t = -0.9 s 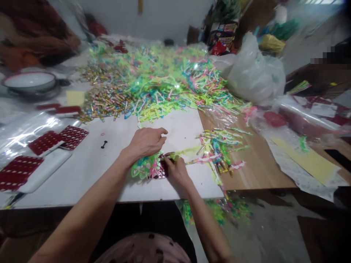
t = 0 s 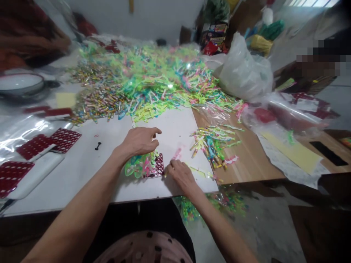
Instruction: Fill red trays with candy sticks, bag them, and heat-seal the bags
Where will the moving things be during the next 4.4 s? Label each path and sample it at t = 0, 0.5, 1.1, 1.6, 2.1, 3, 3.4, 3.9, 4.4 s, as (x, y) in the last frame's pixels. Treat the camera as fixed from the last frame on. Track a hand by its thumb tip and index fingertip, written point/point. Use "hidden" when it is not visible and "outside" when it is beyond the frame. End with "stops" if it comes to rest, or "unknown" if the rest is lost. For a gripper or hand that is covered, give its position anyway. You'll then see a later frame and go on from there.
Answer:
pink candy stick: (175, 157) (172, 150) (156, 158) hidden hidden hidden hidden hidden hidden
yellow-green candy stick: (204, 173) (204, 173) (204, 173) (194, 173) (173, 162) hidden hidden hidden hidden
yellow-green candy stick: hidden hidden hidden hidden hidden (193, 144) (180, 167) (153, 160) hidden
left hand: (155, 141)/(160, 134) (154, 142)/(161, 135) (165, 139)/(162, 134) (161, 140)/(160, 135) stops
right hand: (176, 171)/(172, 170) (170, 163)/(171, 165) (158, 163)/(156, 161) (210, 175)/(206, 173) (164, 166)/(162, 165) (190, 154)/(188, 153) (165, 170)/(165, 167) (159, 171)/(157, 170) (190, 157)/(193, 148)

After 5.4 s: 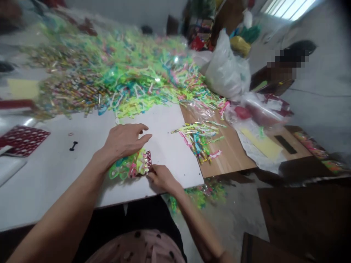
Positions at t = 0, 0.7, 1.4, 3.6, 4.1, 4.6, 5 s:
pink candy stick: hidden (163, 146) (146, 149) hidden hidden hidden hidden
right hand: (155, 170)/(153, 167) (154, 152)/(153, 150) (153, 150)/(150, 150) unknown

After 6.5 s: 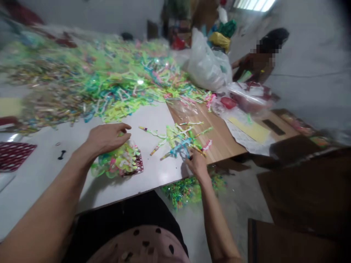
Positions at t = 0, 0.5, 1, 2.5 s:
blue candy stick: (185, 152) (144, 140) (142, 142) hidden
blue candy stick: (173, 152) (165, 135) (158, 151) (145, 155)
left hand: (130, 133)/(129, 128) (127, 134)/(130, 128) (127, 134)/(130, 128) (138, 134)/(134, 129)
right hand: (188, 158)/(189, 150) (147, 154)/(153, 155) (144, 160)/(142, 158) (143, 165)/(141, 163)

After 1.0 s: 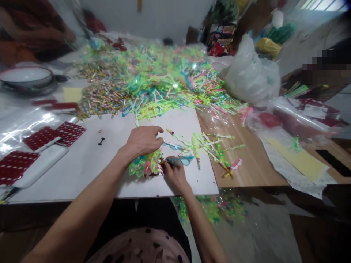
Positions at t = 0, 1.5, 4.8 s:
blue candy stick: (184, 159) (168, 159) hidden
left hand: (161, 137)/(163, 131) (173, 140)/(168, 133) outside

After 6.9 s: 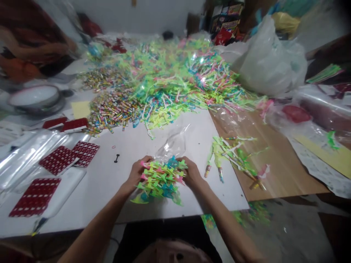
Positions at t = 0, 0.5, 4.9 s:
red perforated candy tray: (162, 178) (163, 180) (148, 177)
clear plastic bag: (171, 146) (165, 157) (155, 170)
right hand: (178, 166)/(175, 166) (182, 173)/(175, 169) (180, 166)/(180, 161)

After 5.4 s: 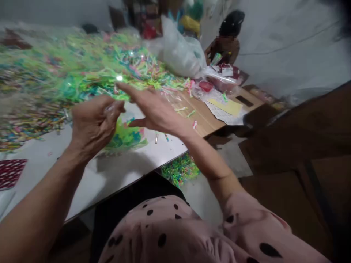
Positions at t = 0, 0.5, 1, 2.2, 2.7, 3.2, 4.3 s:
red perforated candy tray: (125, 137) (223, 188) (205, 209) hidden (169, 186) (174, 181) (178, 187)
clear plastic bag: (124, 130) (222, 183) (206, 207) hidden (170, 185) (175, 180) (178, 186)
left hand: (119, 104)/(120, 112) (223, 168)/(214, 170) (171, 163)/(174, 158) stops
right hand: (122, 127)/(110, 87) (232, 182)/(234, 188) (211, 206)/(210, 209) unknown

